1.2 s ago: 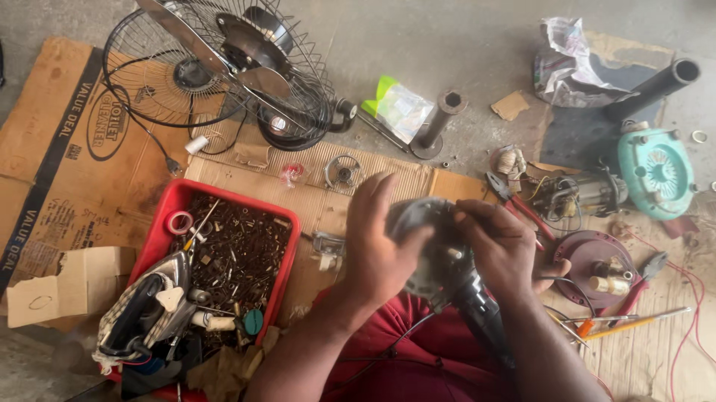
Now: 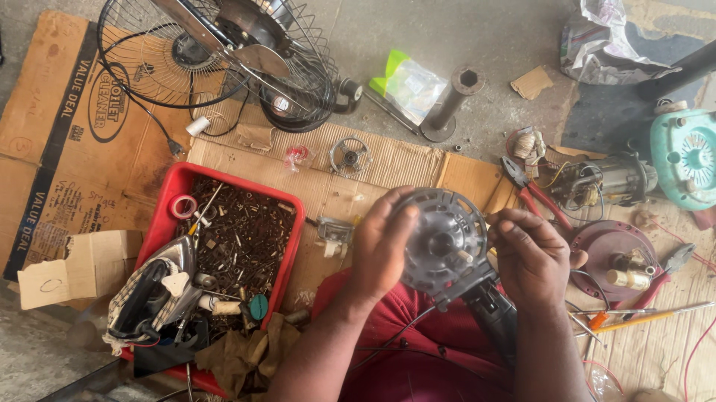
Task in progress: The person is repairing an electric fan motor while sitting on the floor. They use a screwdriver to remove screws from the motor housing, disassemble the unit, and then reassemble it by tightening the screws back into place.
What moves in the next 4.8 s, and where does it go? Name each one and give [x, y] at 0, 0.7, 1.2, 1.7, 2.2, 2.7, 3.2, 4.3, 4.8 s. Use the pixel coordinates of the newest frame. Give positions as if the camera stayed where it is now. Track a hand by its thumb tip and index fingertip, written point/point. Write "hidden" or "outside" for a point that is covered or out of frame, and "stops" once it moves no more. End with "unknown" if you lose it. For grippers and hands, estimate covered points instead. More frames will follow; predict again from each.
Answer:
black fan motor housing with stand neck: [451, 257] [458, 259] [455, 260] [453, 259] [452, 261] [454, 271] [450, 275] [430, 278] [428, 281]
left hand: [412, 212]/[424, 198] [421, 220]/[428, 193] [418, 215]/[431, 198] [416, 215]/[428, 197] [418, 213]/[431, 198] [419, 212]/[425, 192] [412, 211]/[423, 204] [407, 201]/[420, 184] [406, 199]/[423, 184]
right hand: [511, 227]/[506, 213] [499, 233]/[511, 208] [493, 228]/[502, 206] [498, 226]/[501, 206] [517, 213]/[520, 198] [439, 221]/[433, 206] [419, 210]/[438, 189] [411, 210]/[421, 190] [405, 213]/[424, 205]

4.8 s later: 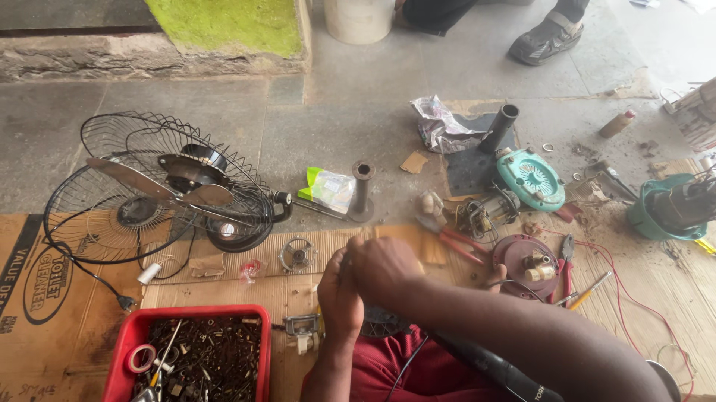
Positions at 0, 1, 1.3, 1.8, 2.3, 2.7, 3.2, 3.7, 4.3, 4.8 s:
black fan motor housing with stand neck: [392, 322] [389, 300] [391, 297] stops
long yellow screwdriver with green handle: hidden [500, 197] [496, 179] [429, 222] [417, 221] [394, 239] [385, 245] [384, 225] [377, 216] [387, 263]
left hand: [349, 261]/[359, 246] [342, 263]/[346, 248] [344, 260]/[346, 246] [344, 258]/[342, 242] stops
right hand: [353, 273]/[366, 262] [504, 206]/[499, 200] [513, 193]/[507, 184] [438, 223]/[435, 207] [425, 222]/[425, 206] [396, 243]/[393, 211] [367, 238]/[378, 217] [386, 226]/[397, 211] [374, 226]/[382, 212] [379, 198]/[375, 189]

